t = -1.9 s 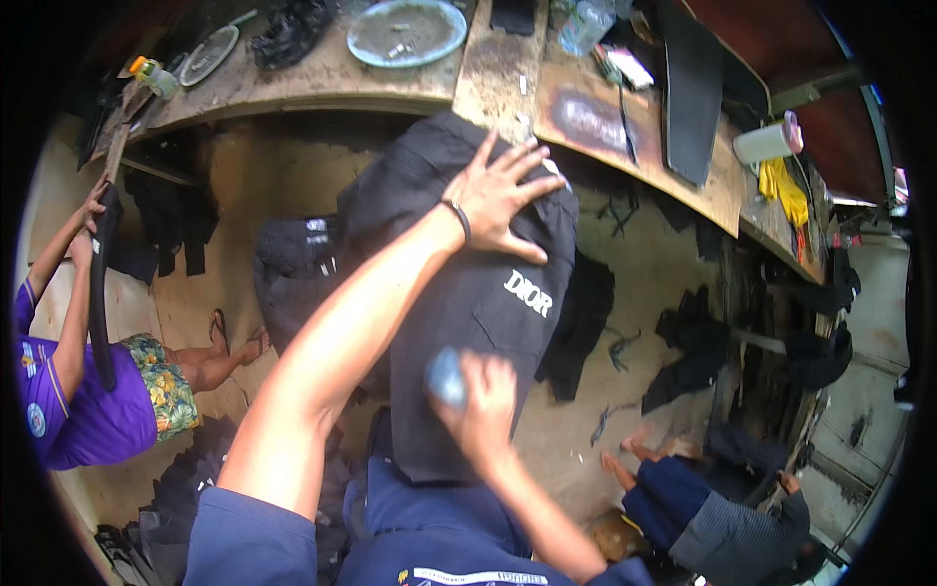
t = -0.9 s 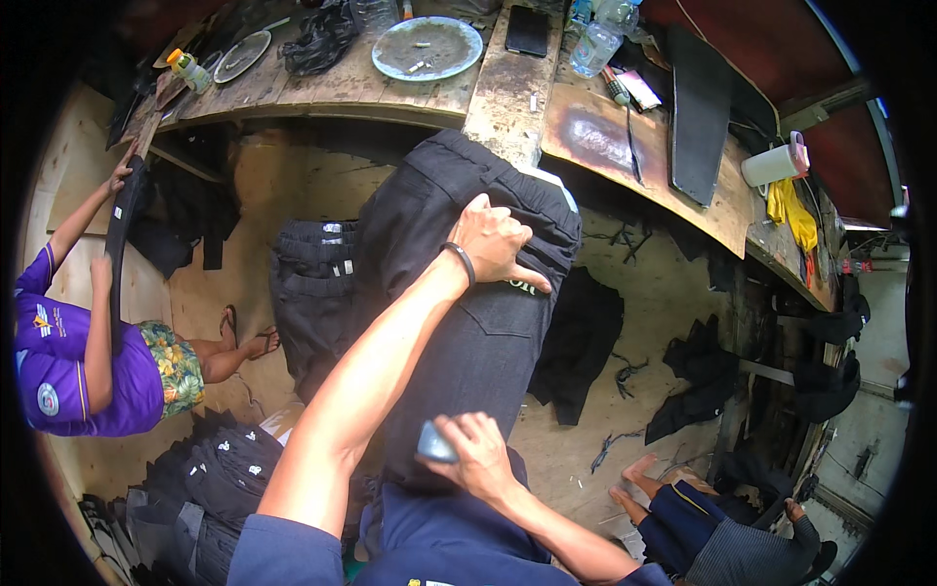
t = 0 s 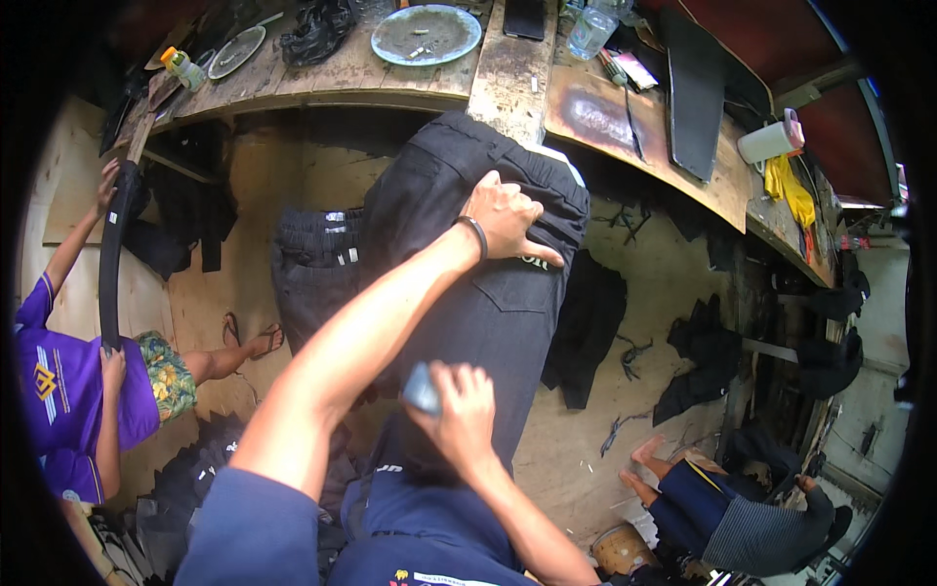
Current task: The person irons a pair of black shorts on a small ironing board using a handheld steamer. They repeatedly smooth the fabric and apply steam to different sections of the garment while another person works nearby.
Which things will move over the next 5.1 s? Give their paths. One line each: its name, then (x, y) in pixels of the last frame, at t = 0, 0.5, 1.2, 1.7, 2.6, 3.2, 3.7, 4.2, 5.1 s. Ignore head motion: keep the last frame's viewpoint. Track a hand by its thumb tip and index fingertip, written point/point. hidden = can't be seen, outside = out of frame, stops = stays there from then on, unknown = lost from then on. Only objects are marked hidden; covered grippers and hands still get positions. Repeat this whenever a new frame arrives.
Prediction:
blue and black handheld steamer block: (422, 388) (514, 293) (503, 524) (435, 404) (541, 227) (538, 215) (442, 382) (449, 457) (499, 316)
black shorts with DIOR print: (471, 293) (475, 287) (448, 384) (463, 409) (478, 306) (469, 302) (481, 292) (479, 296) (481, 300)
left hand: (557, 267)/(516, 223) (554, 261)/(524, 215) (384, 346)/(403, 350) (345, 341)/(357, 332) (497, 264)/(459, 228) (498, 259)/(472, 211) (514, 235)/(482, 140) (516, 230)/(478, 144) (508, 225)/(472, 137)
right hand: (417, 397)/(435, 355) (493, 318)/(520, 277) (480, 522)/(536, 469) (418, 408)/(461, 336) (534, 212)/(564, 192) (539, 195)/(554, 187) (434, 398)/(437, 348) (454, 473)/(439, 429) (479, 369)/(498, 323)

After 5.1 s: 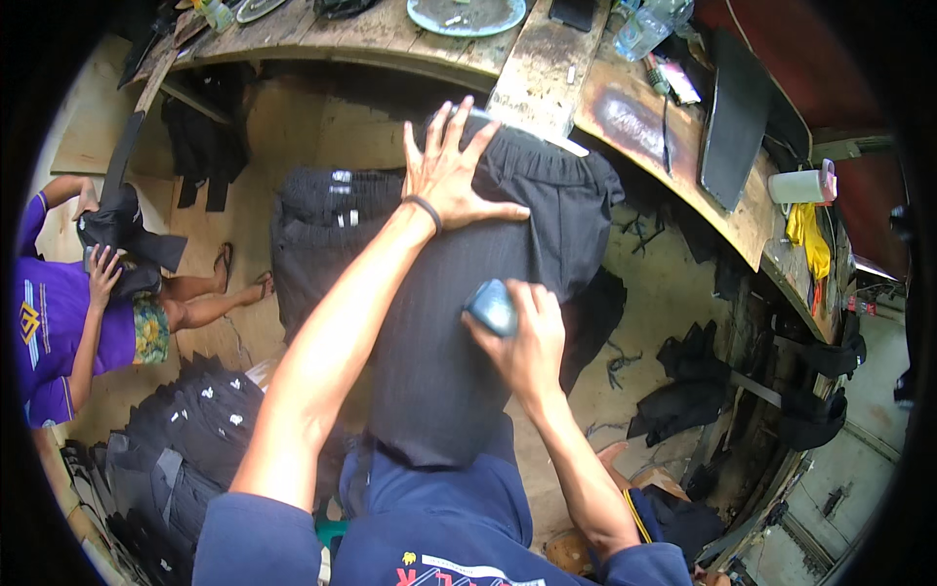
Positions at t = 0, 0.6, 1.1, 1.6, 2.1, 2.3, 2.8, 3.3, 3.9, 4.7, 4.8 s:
blue and black handheld steamer block: (490, 308) (416, 450) (471, 515) (511, 533) (577, 417) (508, 462) (483, 480) (496, 503) (526, 393) (498, 348) (490, 352)
black shorts with DIOR print: (476, 286) (490, 282) (436, 370) (478, 461) (582, 328) stops
black shorts with small white logo: (319, 278) (319, 278) (319, 278) (319, 278) (319, 278) (319, 278) (348, 286) (401, 482) (426, 400) (464, 279) (464, 279)
left hand: (517, 215)/(495, 118) (529, 215)/(505, 116) (383, 356)/(393, 346) (433, 515)/(451, 480) (473, 323)/(462, 283) (350, 290)/(338, 277) (375, 316)/(377, 304) (393, 481)/(369, 464) (452, 334)/(402, 305) (578, 245)/(590, 185) (563, 257)/(546, 215)
right hand: (460, 357)/(487, 315) (393, 454)/(427, 430) (449, 501)/(498, 461) (512, 529)/(527, 510) (581, 409)/(600, 401) (507, 446)/(515, 454) (486, 461)/(485, 460) (474, 485)/(488, 455) (511, 365)/(537, 364) (504, 301)/(550, 297) (509, 304)/(560, 295)

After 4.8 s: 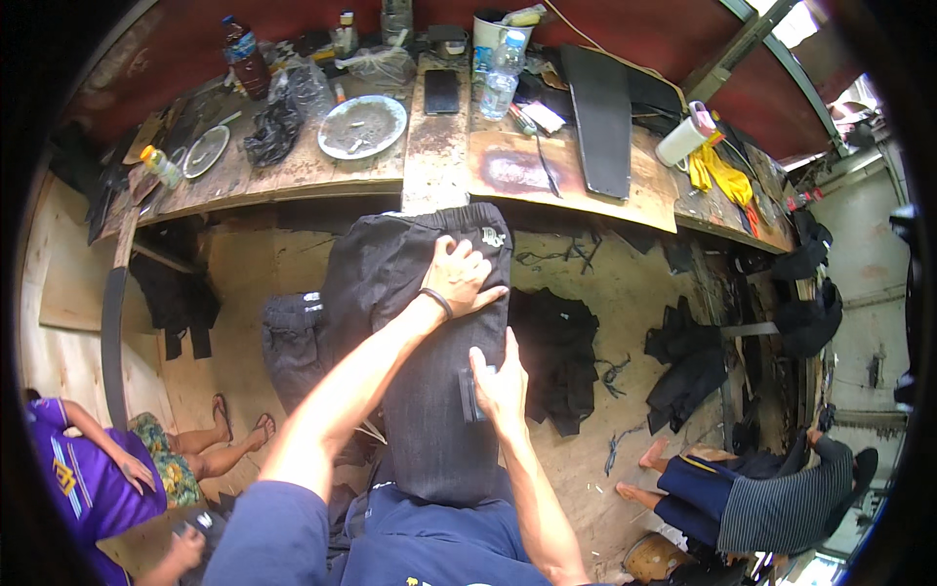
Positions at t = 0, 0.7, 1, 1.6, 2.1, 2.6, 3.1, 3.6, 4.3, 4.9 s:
blue and black handheld steamer block: (473, 393) (427, 428) (418, 313) (426, 315) (437, 400) (442, 486) (493, 272) (368, 396) (477, 284) (416, 441)
black shorts with small white logo: (432, 344) (425, 327) (419, 329) (423, 329) (428, 325) (433, 329) (415, 369) (439, 407) (427, 340) (430, 320)
left hand: (501, 299)/(477, 272) (481, 278)/(458, 245) (483, 265)/(451, 233) (484, 264)/(450, 232) (485, 261)/(450, 229) (482, 259)/(451, 226) (417, 484)/(407, 472) (382, 440)/(361, 420) (482, 247)/(441, 183) (484, 245)/(453, 196)
right hand: (471, 349)/(511, 329) (422, 440)/(412, 396) (419, 342)/(421, 297) (422, 351)/(421, 304) (436, 424)/(437, 378) (428, 493)/(440, 458) (478, 276)/(503, 244) (352, 422)/(374, 372) (450, 299)/(476, 272) (416, 448)/(398, 405)

